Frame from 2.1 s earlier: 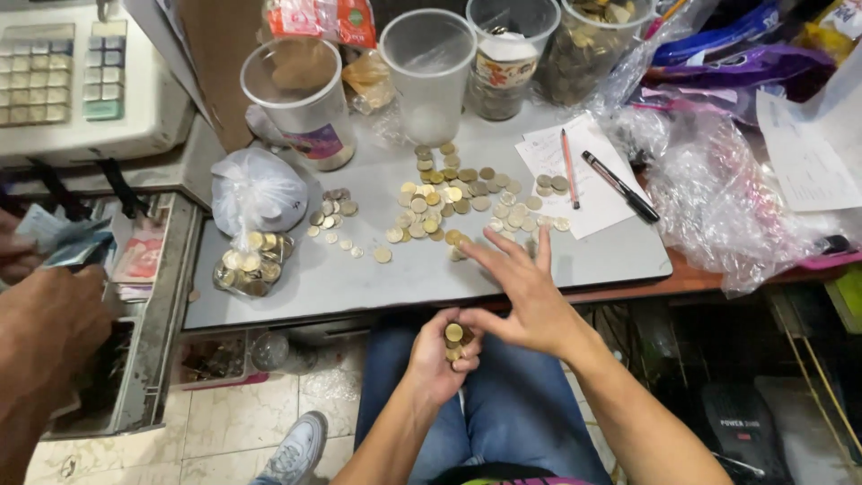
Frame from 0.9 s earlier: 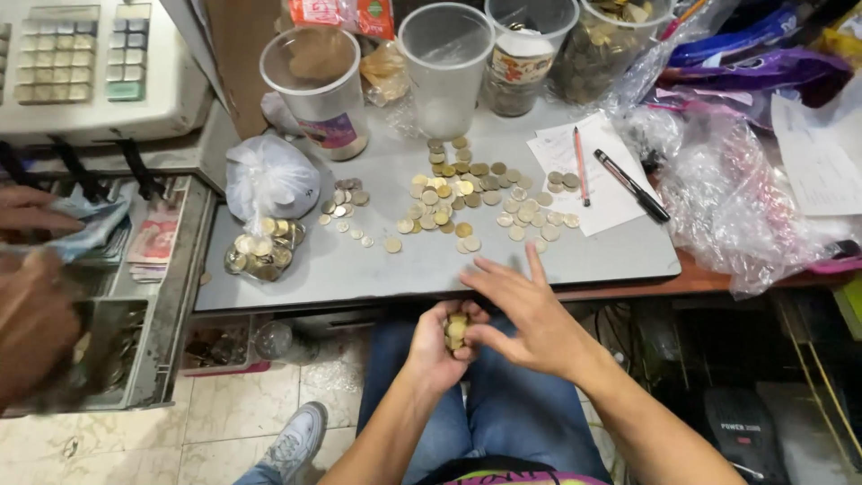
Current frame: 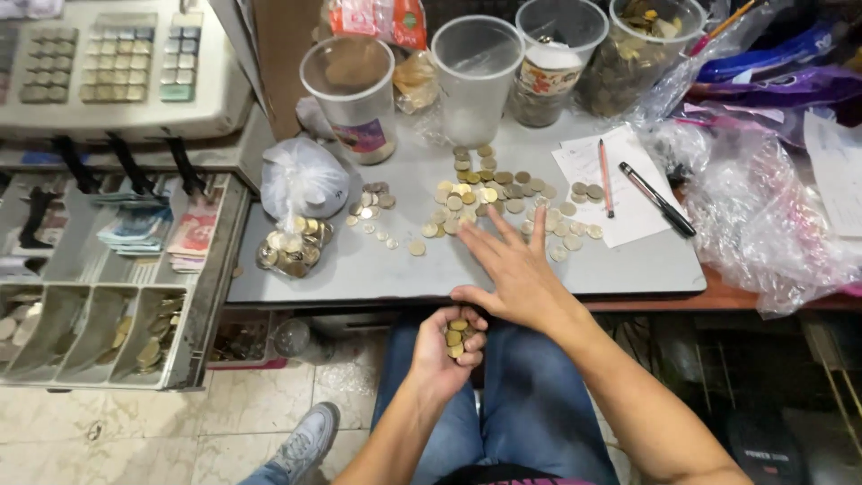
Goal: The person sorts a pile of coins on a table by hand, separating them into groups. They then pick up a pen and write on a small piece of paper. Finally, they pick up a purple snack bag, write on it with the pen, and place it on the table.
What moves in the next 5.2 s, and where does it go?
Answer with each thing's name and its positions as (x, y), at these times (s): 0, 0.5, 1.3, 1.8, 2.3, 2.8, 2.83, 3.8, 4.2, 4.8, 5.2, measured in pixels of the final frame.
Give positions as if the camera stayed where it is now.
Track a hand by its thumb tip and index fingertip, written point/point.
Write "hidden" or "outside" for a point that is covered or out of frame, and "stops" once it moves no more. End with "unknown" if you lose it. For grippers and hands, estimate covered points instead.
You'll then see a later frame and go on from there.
right hand: (447, 296)/(458, 232) (456, 302)/(462, 240) (477, 279)/(487, 217) (467, 272)/(476, 213) (492, 281)/(496, 224) (488, 296)/(486, 248) (487, 310)/(481, 265) (455, 276)/(460, 234) (463, 345)/(447, 311) (490, 271)/(491, 235) (473, 315)/(466, 279)

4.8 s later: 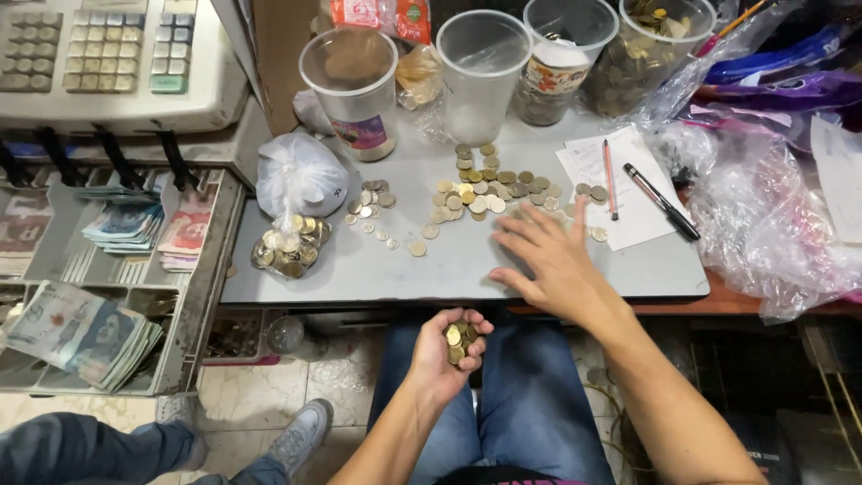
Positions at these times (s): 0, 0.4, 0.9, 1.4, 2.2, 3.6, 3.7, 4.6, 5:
right hand: (493, 275)/(495, 238) (476, 320)/(470, 284) (474, 288)/(463, 241) (480, 291)/(469, 255) (470, 348)/(465, 316) (471, 284)/(466, 247) (475, 299)/(468, 271) (475, 283)/(466, 229) (464, 263)/(468, 218)

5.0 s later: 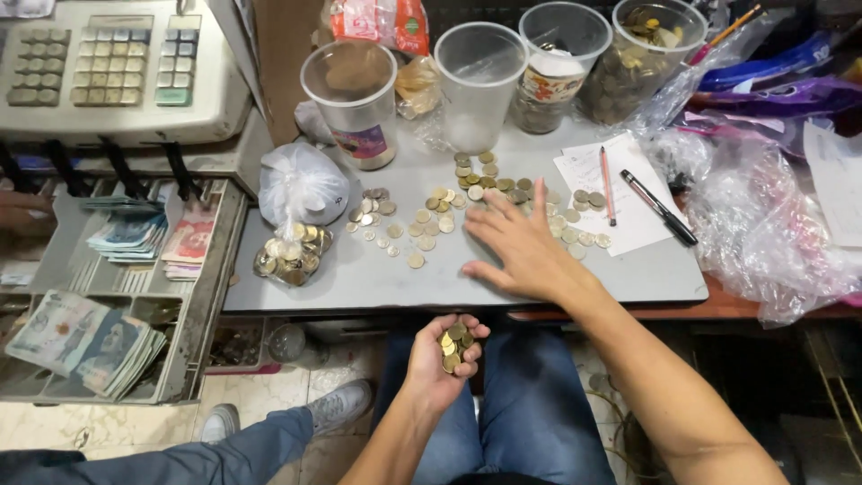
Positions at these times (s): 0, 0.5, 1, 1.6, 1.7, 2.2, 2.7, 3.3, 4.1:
right hand: (463, 269)/(466, 225) (474, 263)/(466, 208) (467, 257)/(465, 213) (478, 213)/(476, 178) (474, 229)/(466, 199) (474, 295)/(470, 255) (465, 336)/(459, 291) (460, 323)/(449, 282) (462, 331)/(455, 288)

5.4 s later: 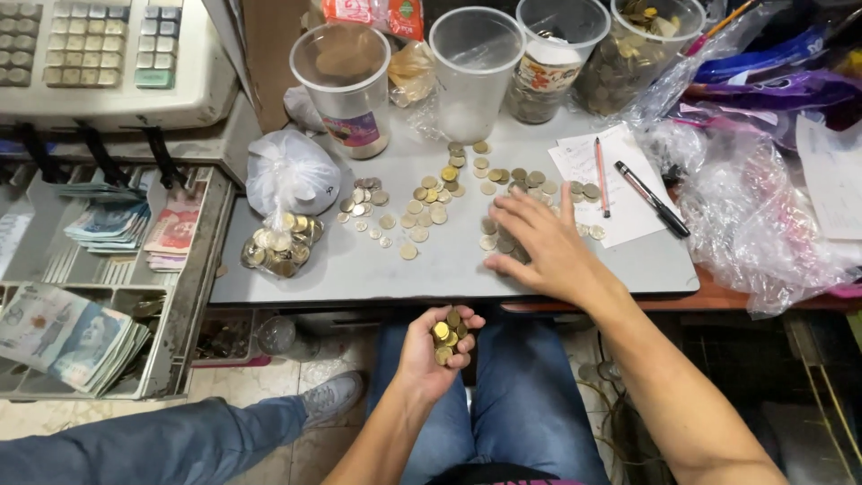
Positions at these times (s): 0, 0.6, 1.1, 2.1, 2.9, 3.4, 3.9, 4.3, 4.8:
right hand: (487, 264)/(490, 213) (449, 250)/(440, 193) (469, 299)/(458, 260) (475, 275)/(458, 256) (461, 279)/(458, 220) (449, 240)/(450, 178) (436, 263)/(424, 194) (475, 326)/(460, 277) (445, 276)/(431, 222)

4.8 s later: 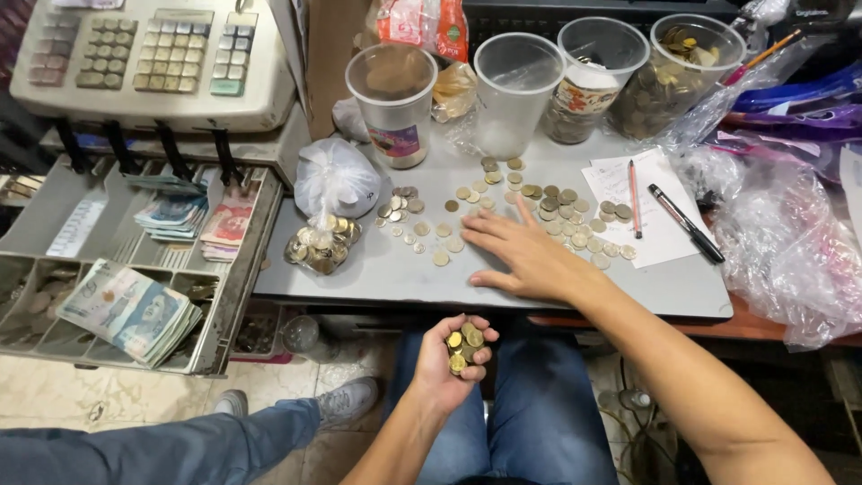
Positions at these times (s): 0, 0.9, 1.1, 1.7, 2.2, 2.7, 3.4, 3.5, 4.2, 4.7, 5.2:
handful of brass coins: (463, 345) (476, 347) (472, 349) (471, 346) (469, 345) (470, 344) (475, 347) (475, 348) (479, 348) stops
pile of mixed loose coins: (531, 212) (531, 212) (548, 221) (538, 221) (541, 214) (544, 215) (562, 219) (563, 221) (544, 219) (553, 212) (563, 215)
left hand: (467, 319)/(482, 324) (480, 322)/(497, 325) (475, 322)/(492, 325) (474, 319)/(491, 322) (470, 319)/(487, 322) (471, 318)/(489, 321) (477, 321)/(493, 324) (479, 321)/(495, 325) (481, 324)/(498, 326) stops
right hand: (471, 283)/(461, 231) (524, 255)/(516, 213) (505, 219)/(512, 189) (507, 246)/(506, 211) (480, 256)/(472, 229) (487, 247)/(479, 241) (457, 282)/(463, 224) (457, 274)/(460, 218) (511, 221)/(524, 188) (517, 277)/(502, 249) (502, 287)/(490, 251)

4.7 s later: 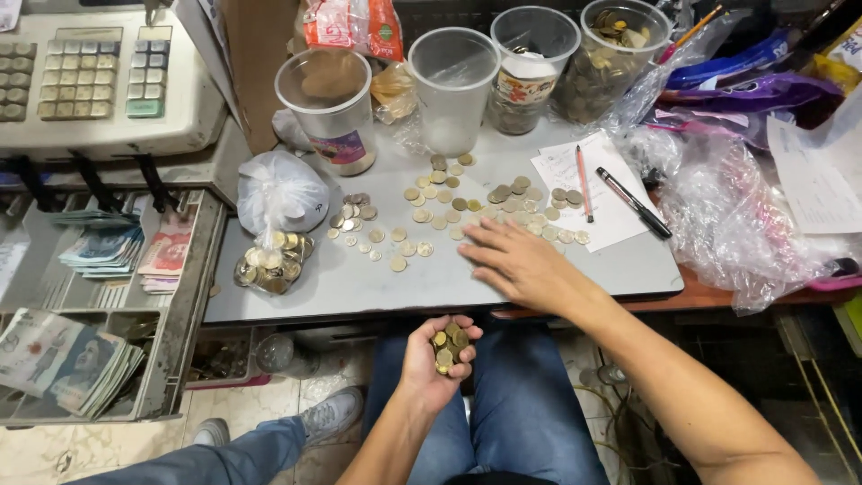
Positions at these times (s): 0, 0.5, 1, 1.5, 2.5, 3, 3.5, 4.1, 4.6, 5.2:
right hand: (475, 274)/(458, 247) (461, 285)/(446, 250) (483, 251)/(484, 221) (466, 333)/(446, 292) (449, 268)/(449, 205) (455, 258)/(463, 199) (451, 253)/(460, 195) (441, 231)/(450, 170) (447, 320)/(431, 267) (430, 222)/(431, 167)

